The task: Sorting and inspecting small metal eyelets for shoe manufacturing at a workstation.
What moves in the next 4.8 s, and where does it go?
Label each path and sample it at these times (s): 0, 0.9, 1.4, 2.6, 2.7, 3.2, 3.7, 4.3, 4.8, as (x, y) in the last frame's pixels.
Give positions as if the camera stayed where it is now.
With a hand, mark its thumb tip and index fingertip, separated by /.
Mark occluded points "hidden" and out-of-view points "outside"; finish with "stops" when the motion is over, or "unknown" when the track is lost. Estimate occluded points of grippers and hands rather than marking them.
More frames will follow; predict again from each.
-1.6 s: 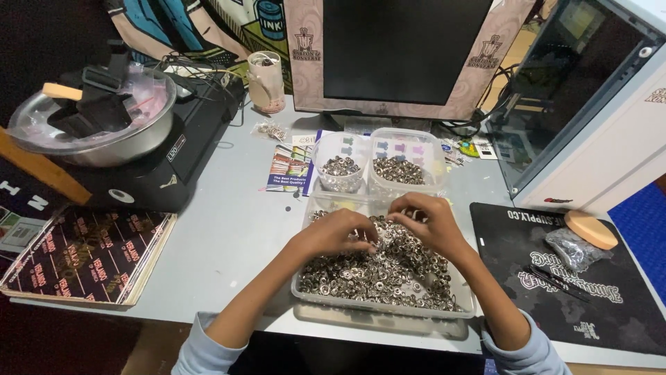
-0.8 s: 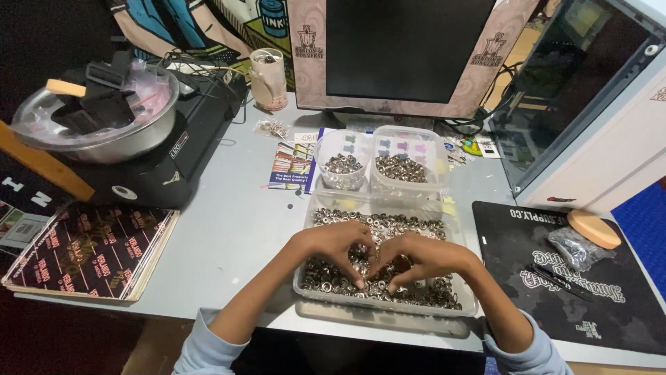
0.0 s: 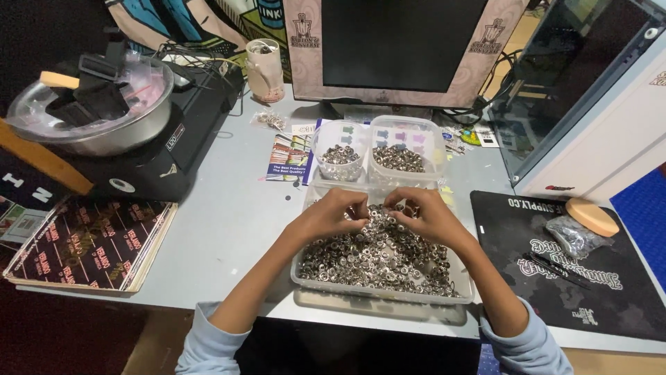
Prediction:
small metal eyelet: hidden hidden hidden hidden hidden hidden hidden (378, 224) (367, 201)
left hand: (364, 224)/(361, 220) (365, 230)/(362, 221) (365, 227)/(369, 212) (370, 219)/(374, 213) (371, 217)/(377, 213) (364, 231)/(367, 229) (371, 234)/(375, 229) (374, 232)/(376, 222) (368, 209)/(359, 206)
right hand: (390, 214)/(383, 203) (380, 223)/(378, 224) (385, 214)/(382, 215) (411, 190)/(416, 145) (413, 189)/(415, 152) (383, 269)/(375, 249) (396, 221)/(386, 214) (387, 228)/(381, 221) (392, 229)/(387, 223)

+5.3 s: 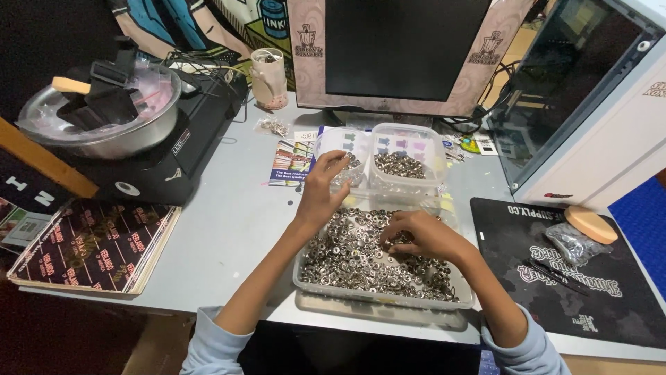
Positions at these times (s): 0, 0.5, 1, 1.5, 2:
small metal eyelet: hidden hidden (381, 229) (379, 229) (349, 162)
left hand: (347, 183)/(350, 161) (363, 191)/(365, 177) (378, 237)/(380, 227) (377, 232)/(375, 228) (348, 164)/(343, 167)
right hand: (387, 253)/(380, 241) (390, 262)/(388, 257) (387, 233)/(385, 229) (383, 233)/(378, 225) (382, 239)/(376, 234)

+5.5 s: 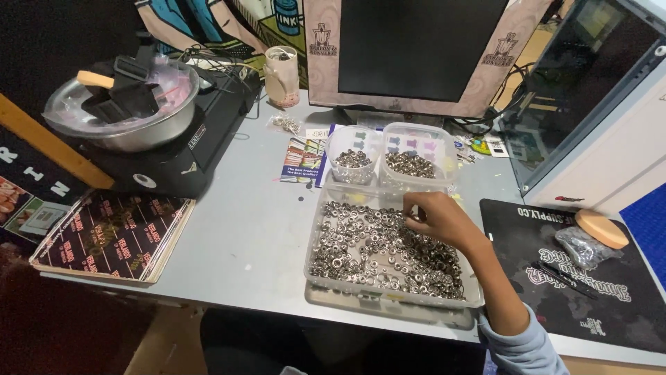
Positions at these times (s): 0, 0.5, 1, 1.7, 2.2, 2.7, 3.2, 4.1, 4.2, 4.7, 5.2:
small metal eyelet: hidden (407, 194) (401, 202) (354, 147) hidden hidden hidden hidden hidden hidden hidden
small metal eyelet: hidden hidden hidden hidden hidden (394, 212) (382, 201) (394, 210) (394, 209) hidden hidden
left hand: outside/(403, 371) (408, 188)/(413, 184) (396, 203)/(400, 195) (348, 162)/(357, 144) (382, 194)/(389, 189) (390, 213)/(390, 209) (385, 203)/(379, 200) (389, 216)/(391, 203) (387, 215)/(388, 207) (387, 222)/(387, 216) (385, 229)/(386, 224)
right hand: (407, 221)/(402, 214) (402, 208)/(401, 204) (403, 210)/(406, 198) (404, 224)/(398, 217) (404, 230)/(398, 221) (401, 215)/(393, 208) (406, 214)/(400, 206) (402, 213)/(400, 209) (402, 210)/(399, 208) (410, 205)/(403, 202) (423, 203)/(422, 198)

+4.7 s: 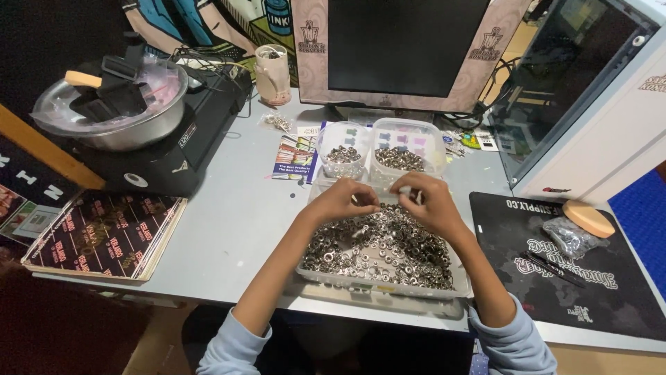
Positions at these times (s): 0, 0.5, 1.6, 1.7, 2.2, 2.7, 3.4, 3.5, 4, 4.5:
right hand: (400, 196)/(392, 194) (411, 194)/(410, 189) (389, 213)/(381, 204) (391, 207)/(384, 206) (409, 184)/(415, 151) (413, 229)/(406, 223) (387, 227)/(380, 218) (387, 227)/(382, 220) (385, 221)/(384, 211) (385, 217)/(383, 208)

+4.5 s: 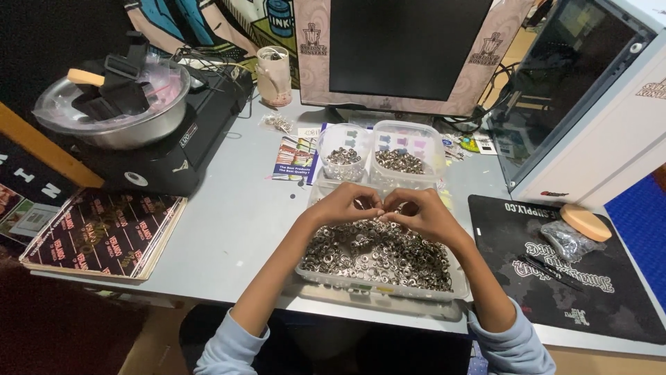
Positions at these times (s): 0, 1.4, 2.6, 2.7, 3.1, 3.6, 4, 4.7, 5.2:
small metal eyelet: (382, 214) (350, 154) hidden hidden hidden hidden hidden hidden hidden
left hand: (382, 215)/(379, 212) (353, 156)/(346, 158) (373, 201)/(368, 194) (375, 202)/(366, 195) (370, 210)/(361, 201) (365, 210)/(360, 200) (366, 211)/(362, 200) (371, 199)/(369, 197) (367, 187)/(371, 193)
right hand: (384, 219)/(382, 211) (388, 217)/(382, 212) (396, 213)/(386, 209) (396, 215)/(387, 211) (393, 224)/(386, 222) stops

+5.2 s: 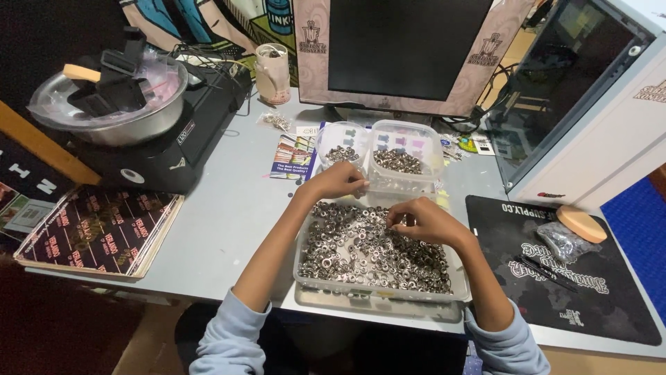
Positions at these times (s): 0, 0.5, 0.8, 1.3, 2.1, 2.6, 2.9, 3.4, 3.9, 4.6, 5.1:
large clear plastic tray of metal eyelets: (379, 244) (379, 244) (379, 244) (380, 246) (376, 258) (365, 289) (365, 290) (365, 289) (373, 270) (385, 250) (385, 238)
left hand: (365, 185)/(369, 191) (365, 183)/(366, 189) (368, 182)/(366, 188) (384, 188)/(372, 207) (366, 306)/(370, 305) (356, 344)/(353, 348) (352, 341)/(353, 346) (359, 343)/(356, 345) (363, 312)/(370, 307) (384, 298)/(382, 289) (374, 261)/(378, 244)
right hand: (391, 227)/(385, 225) (391, 228)/(384, 225) (391, 230)/(385, 227) (399, 222)/(390, 220) (362, 171)/(356, 170) (368, 189)/(374, 202) (369, 193)/(372, 204) (352, 182)/(352, 187) (358, 188)/(355, 186) (414, 222)/(412, 215) (388, 231)/(395, 228)

